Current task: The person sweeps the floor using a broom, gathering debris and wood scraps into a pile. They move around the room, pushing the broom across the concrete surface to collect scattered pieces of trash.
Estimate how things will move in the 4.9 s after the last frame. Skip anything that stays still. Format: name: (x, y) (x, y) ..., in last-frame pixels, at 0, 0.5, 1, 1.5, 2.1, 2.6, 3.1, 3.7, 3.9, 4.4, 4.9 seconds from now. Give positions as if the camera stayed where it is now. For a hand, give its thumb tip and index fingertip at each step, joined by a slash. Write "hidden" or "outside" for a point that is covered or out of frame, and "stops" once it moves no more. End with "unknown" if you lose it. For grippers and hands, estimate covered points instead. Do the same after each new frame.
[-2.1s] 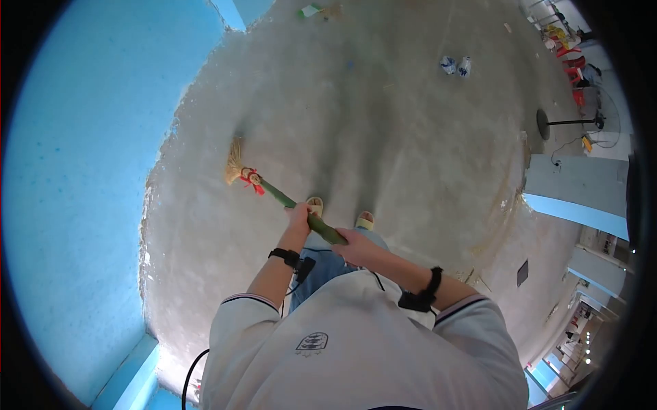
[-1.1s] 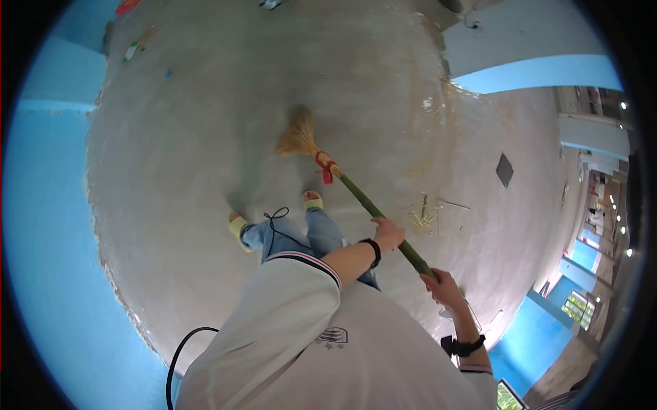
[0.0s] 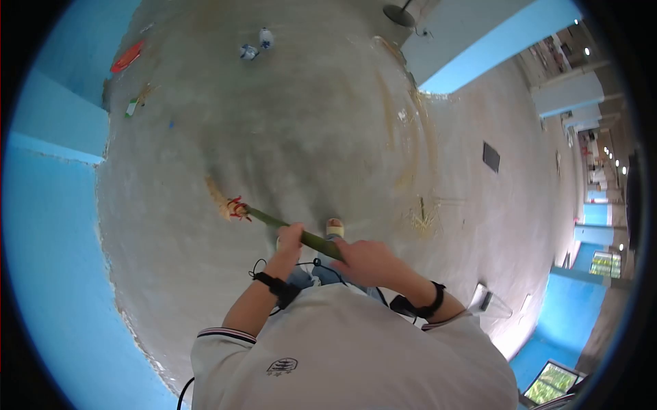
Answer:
straw broom with green bamboo handle: (267, 219) (367, 218) (491, 229) (479, 215) (454, 216) (463, 216) (249, 254) (153, 258) (138, 248) (102, 237) (114, 205)
left hand: (300, 225)/(300, 229) (381, 228)/(377, 231) (494, 249)/(482, 248) (475, 225)/(468, 227) (458, 246)/(456, 245) (476, 226)/(452, 225) (290, 238)/(277, 239) (179, 240)/(180, 245) (165, 232)/(168, 239) (120, 229)/(121, 238) (146, 198)/(142, 200)
right hand: (337, 265)/(342, 245) (425, 252)/(424, 244) (527, 264)/(526, 258) (521, 245)/(517, 236) (500, 263)/(494, 259) (522, 255)/(517, 242) (344, 289)/(327, 259) (175, 246)/(171, 235) (151, 226)/(150, 218) (109, 228)/(112, 226) (113, 191)/(120, 186)

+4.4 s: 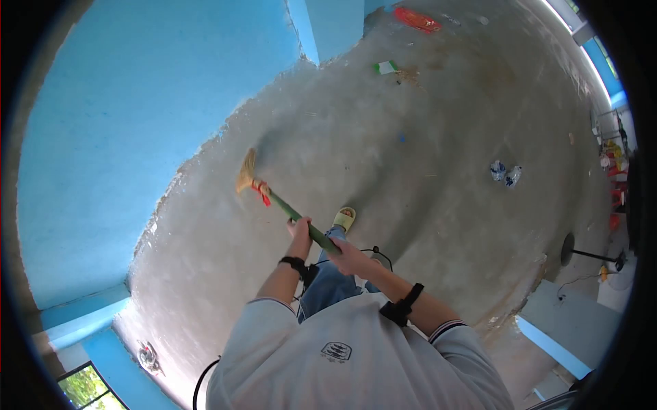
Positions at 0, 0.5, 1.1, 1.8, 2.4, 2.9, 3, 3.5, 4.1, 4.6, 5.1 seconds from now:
straw broom with green bamboo handle: (285, 207) (325, 184) (438, 282) (476, 377) (379, 261) (371, 268) (389, 278) (457, 355) outside (472, 394) (432, 308)
left hand: (309, 219)/(294, 216) (355, 220)/(344, 205) (443, 315)/(429, 298) (460, 392)/(456, 383) (395, 270)/(386, 267) (387, 286)/(373, 282) (400, 295)/(383, 286) (447, 368)/(441, 356) outside (461, 397)/(457, 391) (432, 304)/(425, 296)
right hand: (328, 257)/(327, 246) (374, 237)/(375, 226) (450, 356)/(455, 345) outside (420, 325)/(422, 307) (405, 334)/(410, 318) (420, 345)/(424, 331) (448, 405)/(451, 399) outside outside (447, 385)/(466, 367)

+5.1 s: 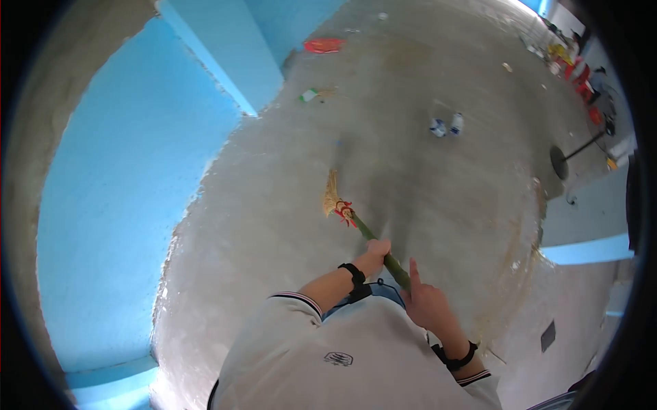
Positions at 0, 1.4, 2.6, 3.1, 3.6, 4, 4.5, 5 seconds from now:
straw broom with green bamboo handle: (366, 233) (249, 123) (427, 204) (423, 168) (280, 111) (285, 140) (387, 197) (454, 311)
left hand: (389, 245)/(383, 243) (268, 136)/(265, 144) (428, 253)/(433, 239) (427, 207)/(417, 202) (301, 130)/(299, 134) (307, 165)/(303, 168) (393, 233)/(385, 230) (433, 345)/(433, 328)
right hand: (406, 294)/(418, 264) (259, 119)/(260, 123) (437, 248)/(434, 246) (413, 191)/(425, 196) (294, 108)/(297, 111) (295, 139)/(298, 143) (412, 233)/(407, 234) (455, 360)/(452, 355)

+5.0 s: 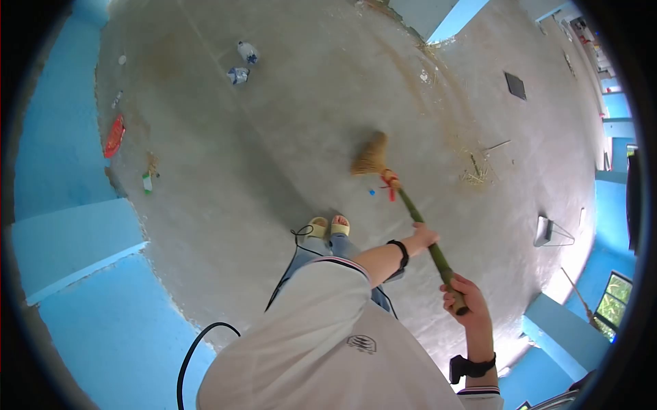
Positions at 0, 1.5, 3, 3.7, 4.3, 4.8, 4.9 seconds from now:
straw broom with green bamboo handle: (411, 208) (494, 250) (314, 214) (355, 105) (507, 107) (440, 50) (402, 43)
left hand: (432, 237)/(417, 223) (489, 257)/(486, 257) (345, 204)/(331, 204) (385, 118)/(380, 121) (532, 140)/(507, 134) (477, 78)/(445, 81) (445, 66)/(413, 75)
right hand: (451, 279)/(444, 273) (530, 291)/(521, 285) (405, 255)/(398, 249) (419, 105)/(416, 107) (563, 137)/(555, 138) (524, 84)/(510, 79) (498, 65)/(481, 62)

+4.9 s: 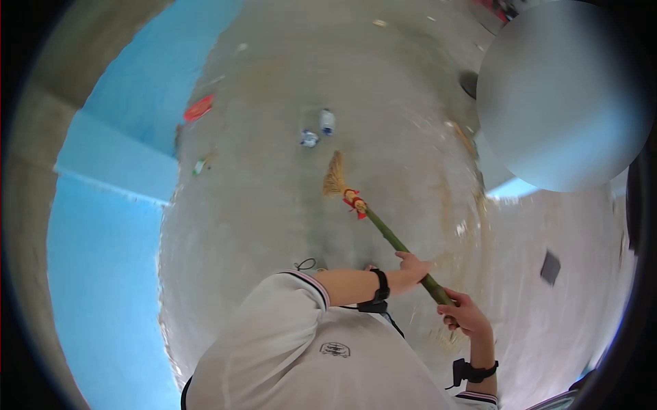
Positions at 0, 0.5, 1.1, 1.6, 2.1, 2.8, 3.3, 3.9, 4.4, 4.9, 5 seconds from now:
straw broom with green bamboo handle: (387, 233) (222, 237) (170, 241) (151, 187) (152, 162) (176, 147) (216, 160) (201, 159) (180, 164) (216, 168) (213, 165)
green and white carton: (199, 166) (199, 166) (199, 166) (199, 166) (199, 166) (167, 133) (211, 131) (308, 158) stops
small heap of wood scraps: (210, 158) (210, 158) (210, 158) (210, 158) (210, 158) (213, 153) (255, 148) (270, 153) stops
left hand: (425, 265)/(393, 257) (259, 239)/(257, 242) (189, 237)/(192, 238) (169, 189)/(169, 191) (171, 162)/(174, 164) (189, 150)/(188, 157) (236, 177)/(232, 180) (228, 182)/(227, 184) (199, 175)/(200, 179) (239, 187)/(237, 190) (233, 183)/(234, 187)
right hand: (439, 311)/(437, 293) (236, 260)/(241, 252) (172, 237)/(175, 237) (148, 180)/(150, 180) (144, 144)/(147, 147) (165, 143)/(173, 144) (194, 176)/(203, 177) (173, 171)/(186, 168) (168, 166)/(177, 167) (183, 188)/(196, 186) (179, 190)/(194, 186)

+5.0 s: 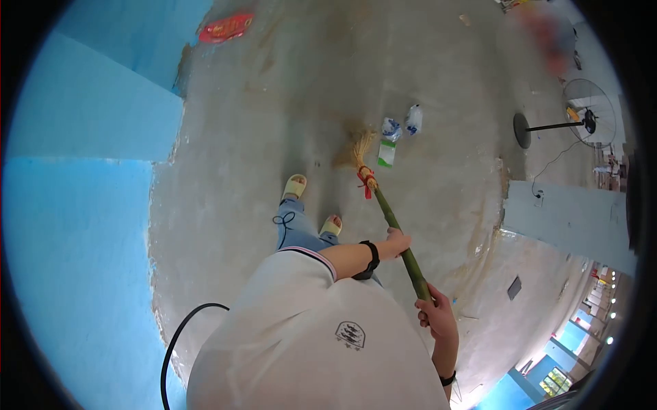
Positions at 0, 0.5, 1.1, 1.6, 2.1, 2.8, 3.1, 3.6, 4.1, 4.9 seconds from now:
straw broom with green bamboo handle: (387, 210) (305, 186) (248, 182) (351, 197) (419, 224) (288, 183) (224, 162) (287, 169) (324, 176) (225, 178)
left hand: (407, 240)/(386, 230) (335, 203)/(326, 202) (282, 191)/(275, 196) (383, 215)/(359, 213) (429, 243)/(414, 238) (311, 194)/(308, 195) (252, 167)/(249, 171) (331, 185)/(321, 186) (361, 193)/(340, 192) (261, 177)/(261, 183)
right hand: (418, 302)/(421, 283) (360, 268)/(360, 245) (293, 216)/(293, 203) (415, 264)/(410, 253) (459, 309)/(458, 291) (342, 255)/(341, 231) (267, 203)/(265, 190) (328, 227)/(327, 219) (406, 253)/(399, 232) (260, 188)/(263, 183)

